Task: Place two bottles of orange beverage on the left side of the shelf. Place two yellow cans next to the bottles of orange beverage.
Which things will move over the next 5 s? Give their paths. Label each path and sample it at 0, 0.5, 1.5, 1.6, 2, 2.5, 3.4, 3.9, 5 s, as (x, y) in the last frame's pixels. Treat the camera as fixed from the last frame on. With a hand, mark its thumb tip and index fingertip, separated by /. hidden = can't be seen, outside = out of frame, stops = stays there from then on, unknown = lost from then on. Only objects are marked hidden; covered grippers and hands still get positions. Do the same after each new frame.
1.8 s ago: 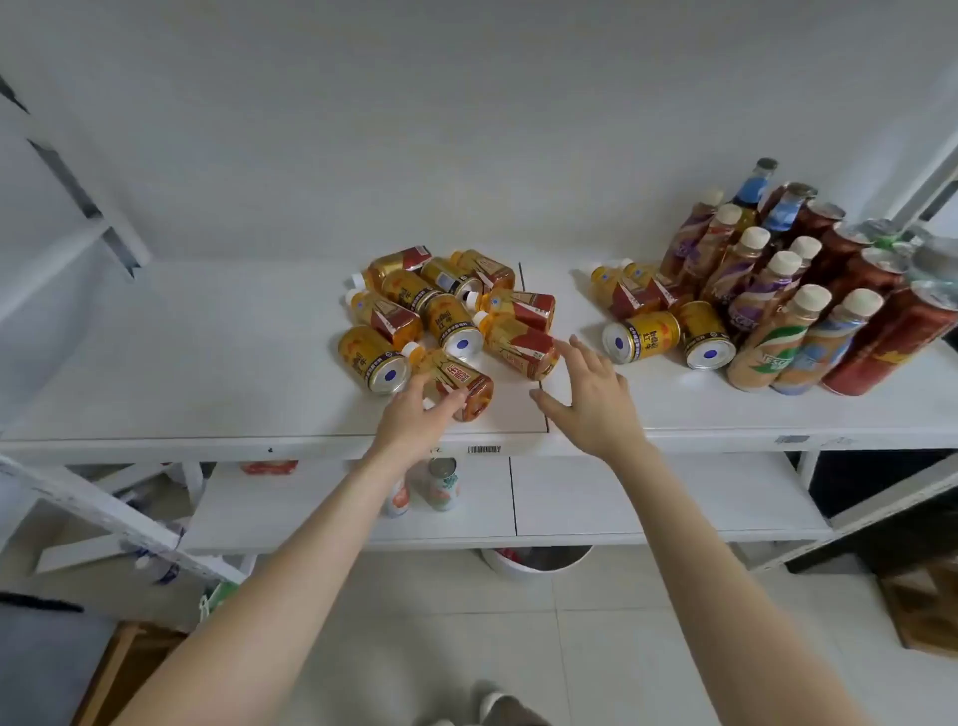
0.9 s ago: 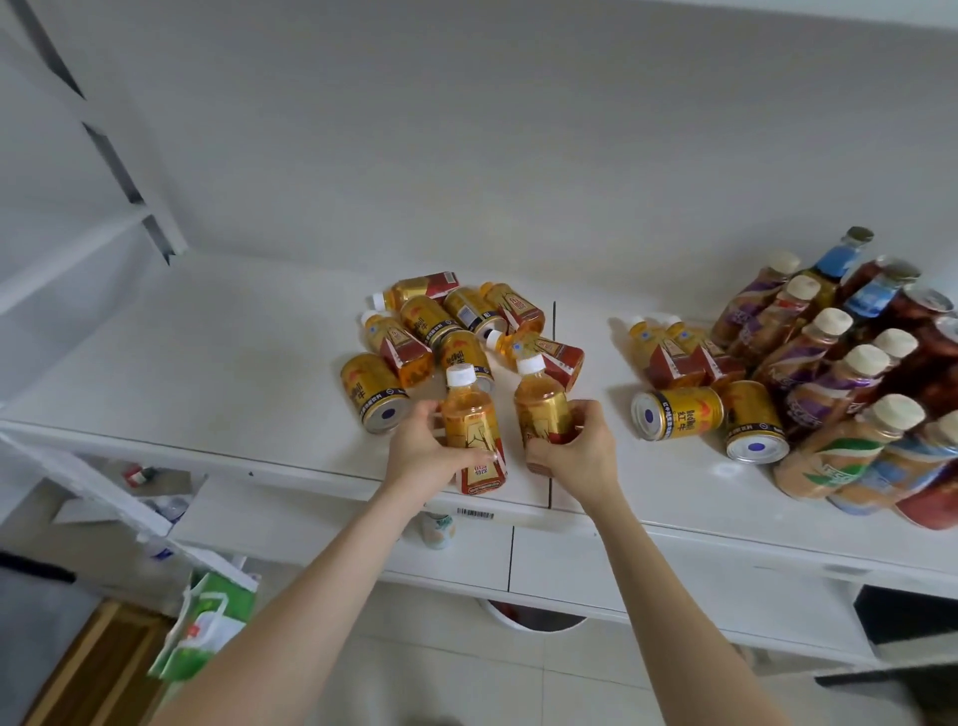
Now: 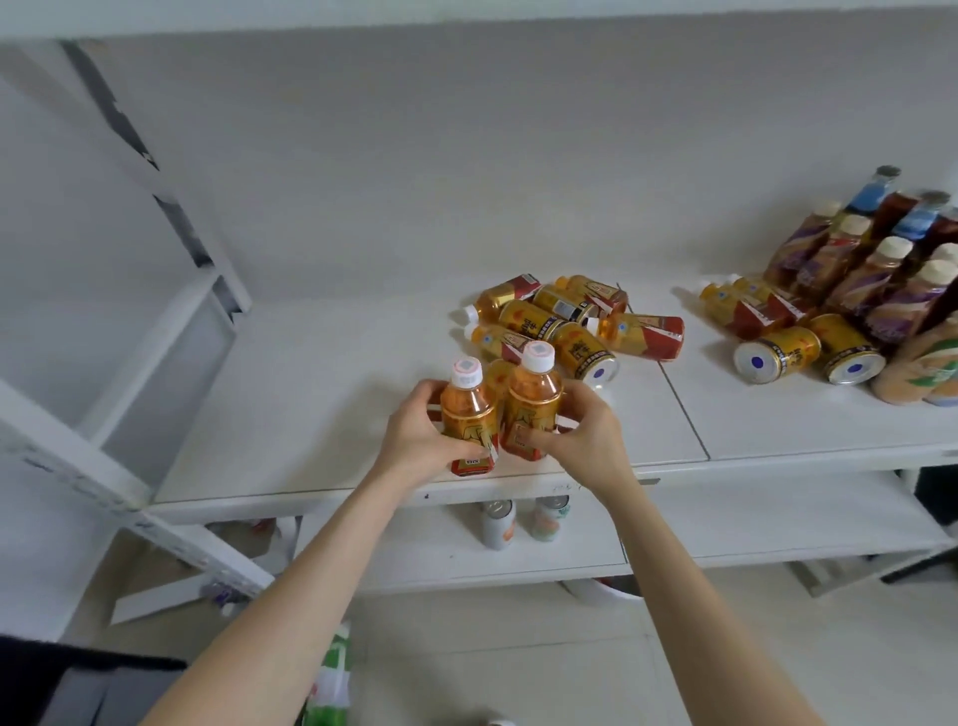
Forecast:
orange beverage bottle: (469, 421) (301, 375) (280, 319) stops
orange beverage bottle: (531, 403) (356, 361) (320, 315) stops
yellow can: (500, 380) (500, 380) (500, 380) (500, 380) (500, 380) (500, 380) (500, 380) (519, 395) (555, 398)
yellow can: (584, 355) (584, 355) (584, 355) (584, 355) (584, 355) (584, 355) (584, 355) (581, 354) (614, 385)
left hand: (488, 452)/(456, 392) (316, 401)/(295, 348) (286, 341)/(278, 302) (288, 340)/(277, 299) (263, 335)/(239, 291) (316, 382)/(306, 331) (537, 396)/(504, 357) (533, 375)/(483, 359) (583, 428)/(541, 375)
right hand: (521, 435)/(542, 391) (348, 392)/(371, 345) (321, 338)/(332, 306) (319, 336)/(335, 301) (310, 331)/(335, 280) (393, 378)/(426, 324) (608, 383)/(632, 335) (585, 364)/(597, 326) (597, 404)/(624, 369)

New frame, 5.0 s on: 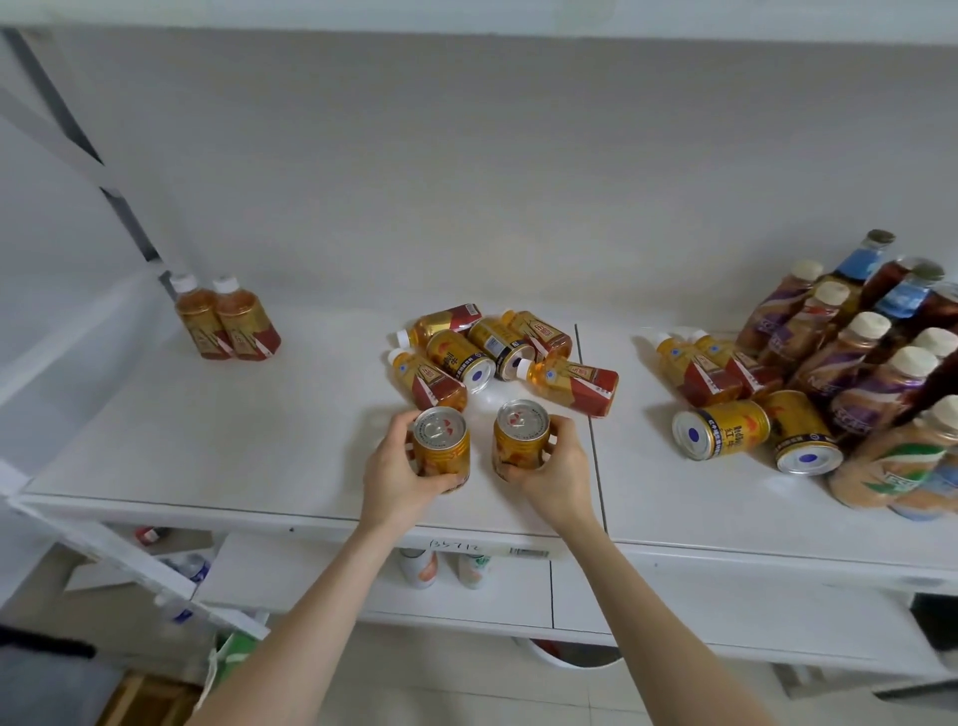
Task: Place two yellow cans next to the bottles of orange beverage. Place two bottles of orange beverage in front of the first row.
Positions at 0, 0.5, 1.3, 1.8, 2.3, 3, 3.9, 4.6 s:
yellow can: (442, 446) (383, 439) (266, 371) (285, 340) (292, 331) stops
yellow can: (521, 439) (461, 438) (329, 373) (332, 345) (340, 336) stops
left hand: (467, 483)/(432, 419) (407, 476)/(368, 409) (276, 398)/(256, 342) (294, 367)/(270, 334) (298, 352)/(275, 316) (279, 392)/(281, 343) (436, 430)/(417, 381) (438, 372)/(399, 383)
right hand: (492, 459)/(535, 422) (427, 464)/(475, 419) (301, 394)/(346, 358) (309, 363)/(348, 336) (318, 356)/(358, 324) (341, 403)/(374, 347) (545, 439)/(582, 383) (570, 394)/(589, 347)

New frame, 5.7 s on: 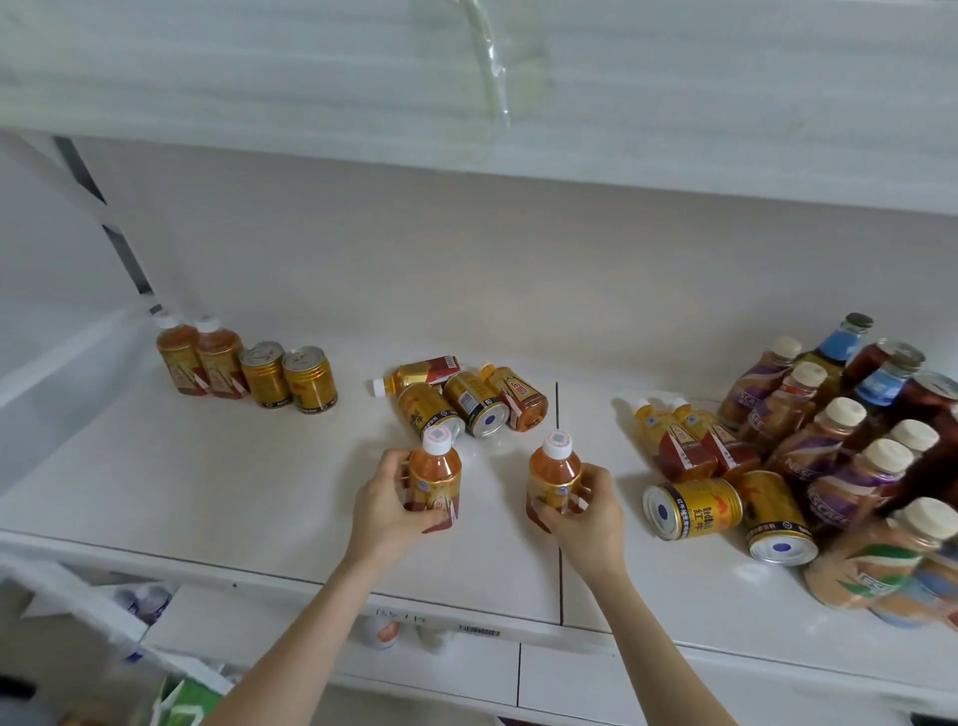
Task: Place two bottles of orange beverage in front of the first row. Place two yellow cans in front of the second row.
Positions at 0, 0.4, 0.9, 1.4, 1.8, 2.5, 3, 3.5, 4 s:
orange beverage bottle: (434, 481) (417, 500) (293, 500) (174, 462) (108, 427) (168, 383) (157, 379) stops
orange beverage bottle: (554, 482) (521, 495) (388, 503) (254, 469) (186, 434) (217, 386) (204, 382) stops
left hand: (449, 519)/(422, 463) (427, 541)/(403, 482) (298, 537)/(283, 468) (176, 495)/(163, 435) (110, 457)/(99, 401) (159, 412)/(161, 364) (150, 405)/(140, 356) (148, 446)/(164, 390) (268, 473)/(271, 418)
right hand: (533, 504)/(567, 475) (498, 521)/(533, 483) (360, 530)/(400, 486) (230, 494)/(260, 451) (157, 454)/(196, 417) (195, 405)/(228, 383) (185, 412)/(223, 378) (210, 462)/(261, 415) (314, 495)/(365, 440)

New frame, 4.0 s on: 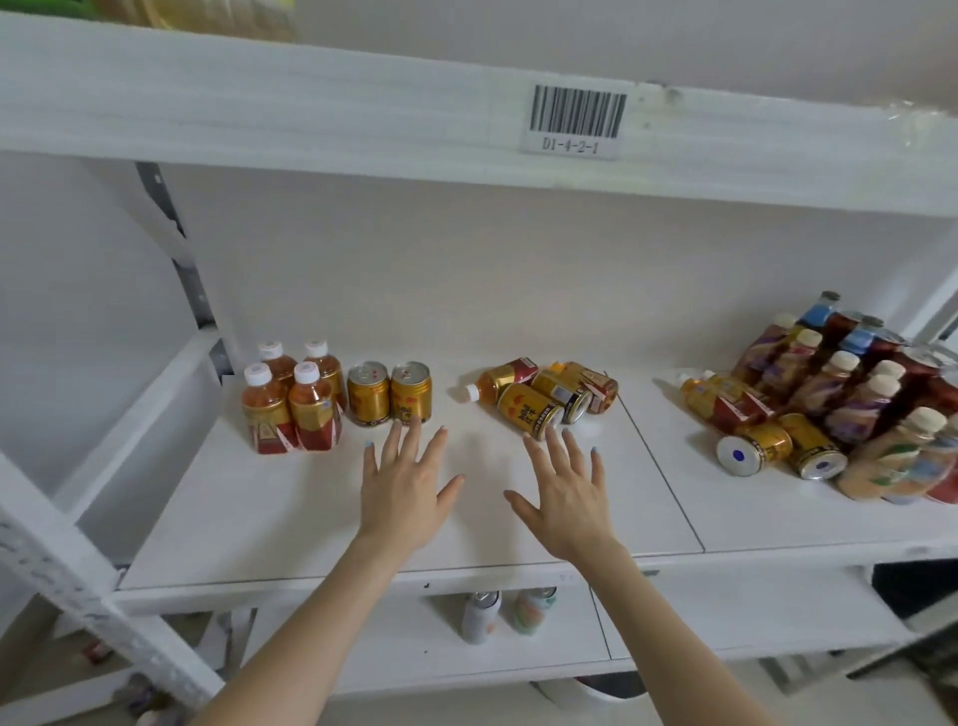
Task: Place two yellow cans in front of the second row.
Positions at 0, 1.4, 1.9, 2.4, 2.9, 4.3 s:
yellow can: (530, 410) (530, 411) (537, 410) (557, 428) (564, 437) (509, 466)
yellow can: (561, 394) (557, 389) (570, 403) (611, 429) (646, 441) (584, 466)
left hand: (460, 472)/(438, 425) (540, 396)/(505, 388) (551, 413)/(520, 387) (577, 450)/(547, 398) (583, 459)/(557, 411) (525, 494)/(499, 440)
right hand: (507, 484)/(530, 431) (566, 401)/(570, 369) (578, 418)/(579, 390) (618, 447)/(625, 426) (646, 472)/(661, 432) (566, 489)/(589, 449)

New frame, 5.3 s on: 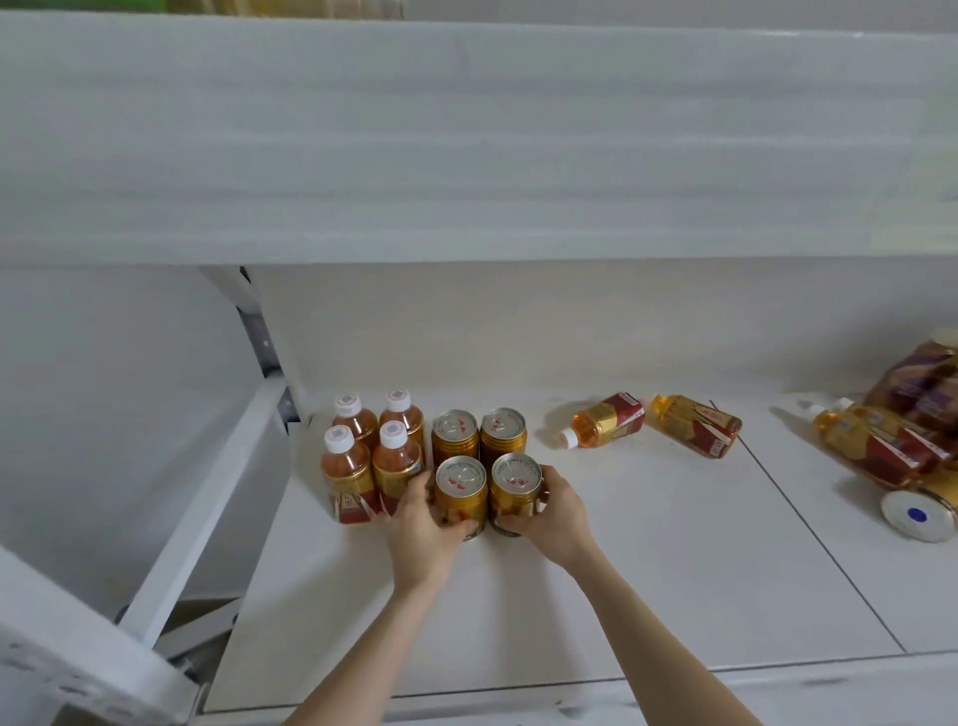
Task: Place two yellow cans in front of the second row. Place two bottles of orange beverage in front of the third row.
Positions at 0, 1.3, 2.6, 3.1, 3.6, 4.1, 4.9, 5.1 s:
orange beverage bottle: (606, 421) (606, 421) (606, 421) (608, 419) (670, 449) (720, 492) (745, 526) (732, 538)
orange beverage bottle: (696, 424) (696, 424) (696, 424) (694, 422) (717, 446) (774, 476) (820, 510) (814, 524)
left hand: (480, 527)/(439, 475) (565, 574)/(536, 506) (652, 465)/(623, 424) (611, 437)/(589, 405) (676, 461)/(638, 405) (741, 508)/(701, 434) (767, 557)/(722, 496) (756, 566)/(706, 503)
right hand: (495, 521)/(523, 473) (640, 577)/(662, 505) (741, 457)/(739, 410) (709, 438)/(712, 414) (729, 471)/(736, 448) (784, 520)/(790, 475) (810, 543)/(817, 497) (799, 557)/(809, 507)

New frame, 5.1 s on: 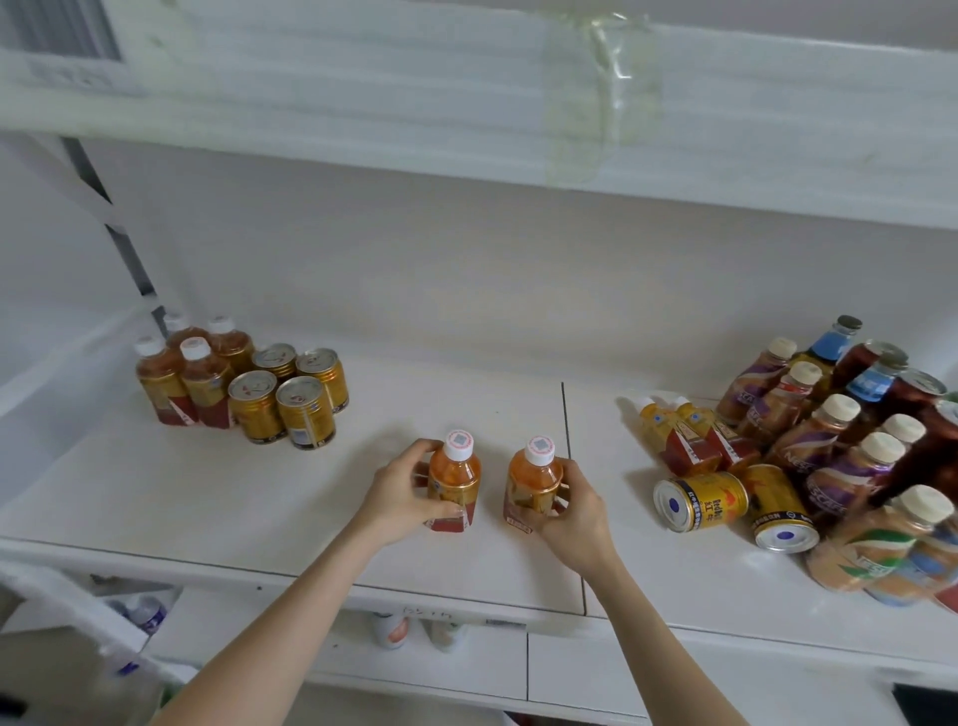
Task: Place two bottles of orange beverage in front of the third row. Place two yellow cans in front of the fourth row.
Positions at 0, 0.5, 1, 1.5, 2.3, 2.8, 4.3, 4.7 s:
orange beverage bottle: (454, 484) (353, 486) (221, 473) (117, 437) (140, 410) (111, 405) hidden hidden
orange beverage bottle: (533, 485) (430, 491) (293, 483) (188, 448) (194, 415) (182, 414) (182, 414) hidden
left hand: (463, 510)/(448, 452) (361, 513)/(355, 448) (228, 495)/(230, 431) (126, 459)/(131, 404) (145, 437)/(135, 404) (109, 450)/(99, 393) (576, 567)/(566, 507) (677, 537)/(655, 477)
right hand: (514, 513)/(536, 470) (405, 522)/(437, 474) (259, 510)/(305, 463) (156, 474)/(205, 426) (176, 439)/(222, 412) (183, 461)/(229, 421) (664, 564)/(701, 510) (772, 559)/(798, 504)

